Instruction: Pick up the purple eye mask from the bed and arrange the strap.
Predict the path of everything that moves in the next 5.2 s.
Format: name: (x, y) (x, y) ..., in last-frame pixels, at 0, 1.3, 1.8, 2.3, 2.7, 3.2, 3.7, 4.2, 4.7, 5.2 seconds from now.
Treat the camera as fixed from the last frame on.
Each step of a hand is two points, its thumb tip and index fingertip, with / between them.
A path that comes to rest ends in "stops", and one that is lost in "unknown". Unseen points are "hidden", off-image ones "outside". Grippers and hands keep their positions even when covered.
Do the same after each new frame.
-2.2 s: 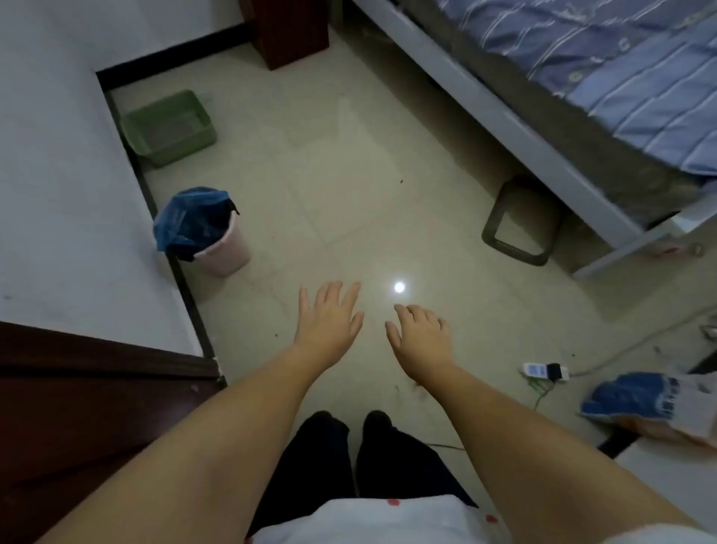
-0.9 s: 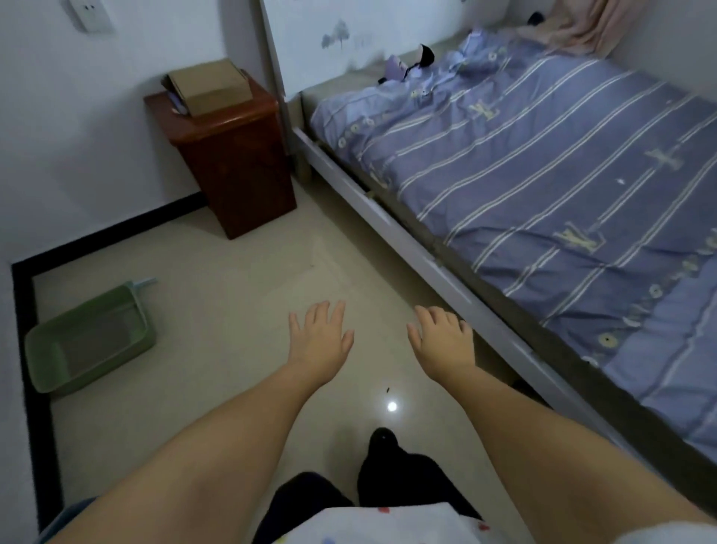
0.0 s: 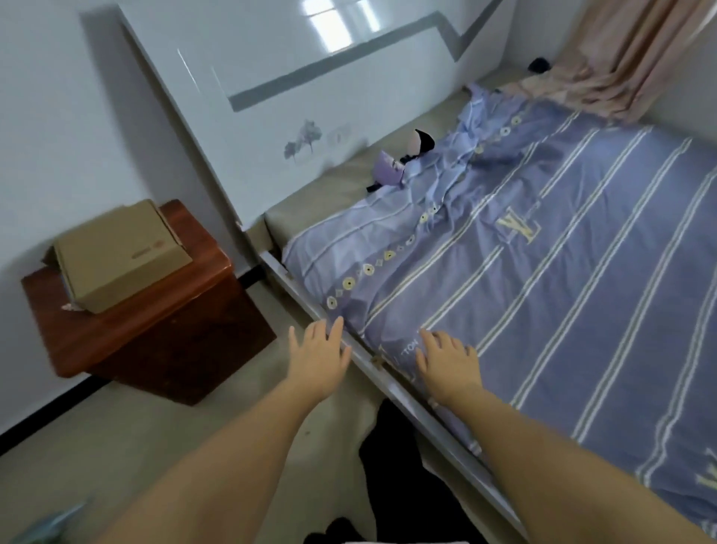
purple eye mask: (388, 170) (390, 172) (360, 177) (306, 162) (176, 152) (138, 128) (186, 143) (204, 151) (216, 210) (199, 223)
left hand: (347, 343)/(337, 313) (386, 173)/(385, 179) (357, 174)/(358, 173) (296, 144)/(291, 149) (160, 142)/(171, 136) (143, 173)/(130, 199) (192, 235)/(203, 227) (222, 261)/(218, 254) (183, 212)/(219, 189) (164, 229)/(182, 196)
right hand: (419, 349)/(422, 333) (390, 222)/(394, 221) (388, 187)/(388, 181) (306, 151)/(315, 152) (178, 147)/(175, 161) (155, 128)/(151, 137) (184, 129)/(175, 128) (208, 140)/(203, 138) (186, 214)/(165, 208) (178, 196)/(184, 211)

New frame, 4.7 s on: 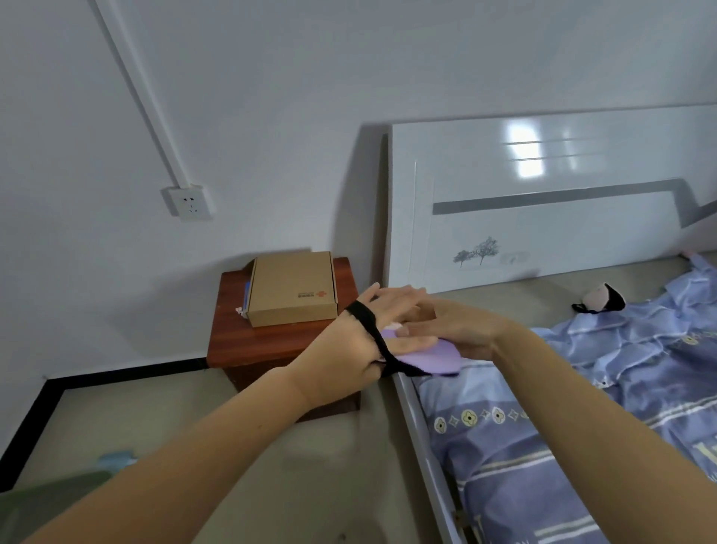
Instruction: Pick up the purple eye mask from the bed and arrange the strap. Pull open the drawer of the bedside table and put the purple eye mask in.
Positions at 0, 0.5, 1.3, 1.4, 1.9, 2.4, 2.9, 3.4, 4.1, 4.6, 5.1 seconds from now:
purple eye mask: (423, 353) (402, 356) (380, 341) (379, 335) (327, 382) (327, 377) (338, 359) (340, 369) (349, 408) (297, 413) (265, 388)
wooden bedside table drawer: (263, 371) (263, 371) (263, 371) (263, 371) (263, 371) (263, 371) (266, 324) (278, 340) (301, 403) (331, 411) (331, 411)
left hand: (394, 340)/(431, 331) (370, 345)/(400, 325) (346, 332)/(373, 329) (324, 346)/(352, 340) (309, 383)/(305, 378) (252, 381)/(253, 376) (236, 379)/(229, 369) (232, 389)/(227, 372) (228, 424)/(228, 418) (245, 413)/(244, 397) (249, 390)/(251, 390)
right hand: (390, 336)/(373, 318) (386, 310)/(389, 330) (372, 310)/(366, 328) (376, 305)/(371, 323) (326, 357)/(324, 373) (339, 373)/(337, 379) (349, 355)/(350, 343) (350, 365)/(348, 361) (358, 405)/(354, 394) (308, 409)/(303, 412) (273, 382)/(273, 391)

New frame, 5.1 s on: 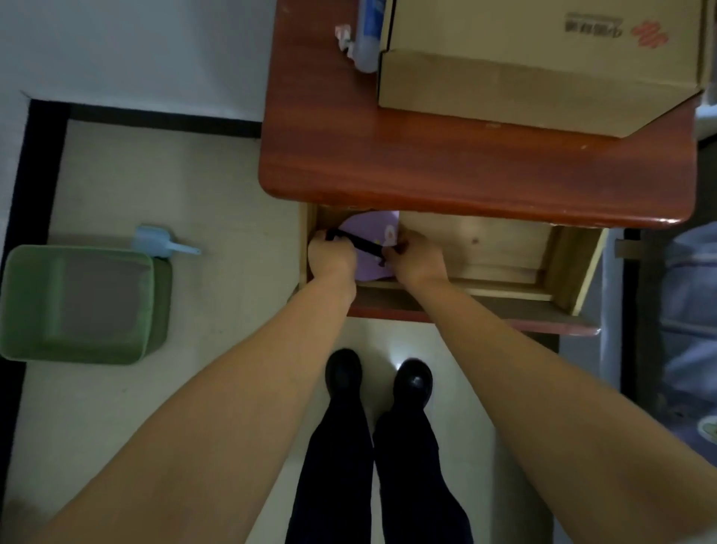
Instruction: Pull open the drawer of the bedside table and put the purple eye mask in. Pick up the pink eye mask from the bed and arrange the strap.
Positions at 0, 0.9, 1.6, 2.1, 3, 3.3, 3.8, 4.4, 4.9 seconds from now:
left hand: (339, 241)/(340, 236) outside outside outside unknown
right hand: (385, 237)/(385, 257) outside outside outside unknown

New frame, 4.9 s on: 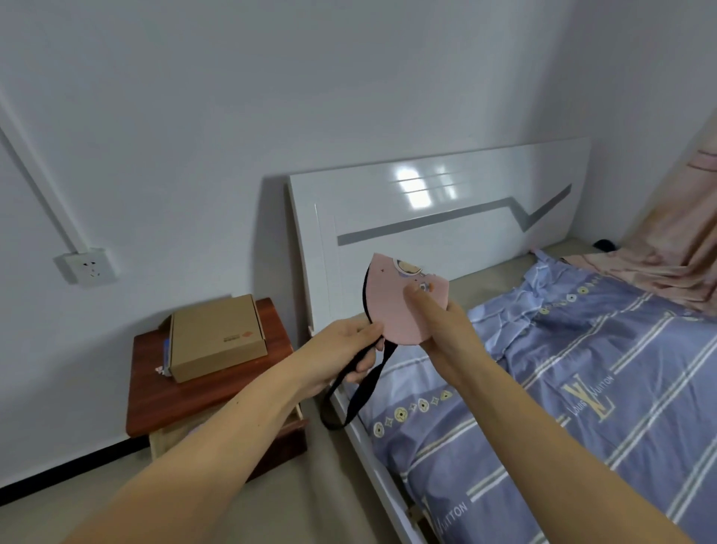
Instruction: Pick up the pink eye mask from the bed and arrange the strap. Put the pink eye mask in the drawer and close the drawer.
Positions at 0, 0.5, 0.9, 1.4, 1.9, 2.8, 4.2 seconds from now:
pink eye mask: (402, 301) (402, 309) (401, 340) (420, 380) (366, 370) (269, 410) (243, 418)
wooden bedside table drawer: (185, 437) (185, 437) (185, 437) (185, 437) (185, 437) (185, 437) (210, 401)
left hand: (384, 320)/(385, 347) (392, 388)/(385, 387) (382, 341)/(406, 313) (391, 362)/(414, 346) (355, 368)/(378, 357) (249, 420)/(240, 412) (200, 473)/(204, 467)
right hand: (408, 285)/(398, 284) (412, 290)/(405, 294) (389, 341)/(385, 343) (395, 348)/(371, 316) (367, 330)/(351, 342) (286, 408)/(281, 414) (270, 435)/(266, 440)

